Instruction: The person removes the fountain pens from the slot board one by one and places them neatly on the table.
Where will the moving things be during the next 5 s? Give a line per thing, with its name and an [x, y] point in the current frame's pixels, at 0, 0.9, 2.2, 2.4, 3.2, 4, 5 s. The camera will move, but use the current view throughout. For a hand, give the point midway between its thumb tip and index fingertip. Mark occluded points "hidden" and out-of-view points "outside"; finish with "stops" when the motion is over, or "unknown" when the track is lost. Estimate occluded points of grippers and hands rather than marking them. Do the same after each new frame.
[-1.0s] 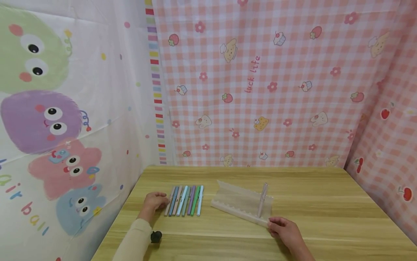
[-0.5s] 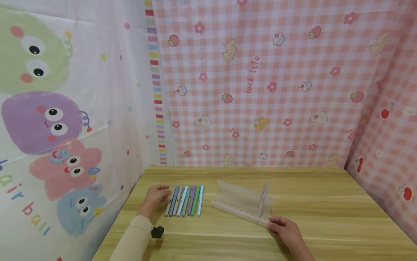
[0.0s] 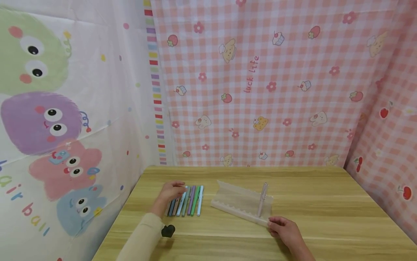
pale pink fountain pen: [263, 200] [263, 200] [263, 200] [262, 199] [261, 196] [231, 186] [183, 184]
left hand: [186, 184] [220, 189] [256, 201] [257, 201] [258, 197] [230, 181] [184, 183]

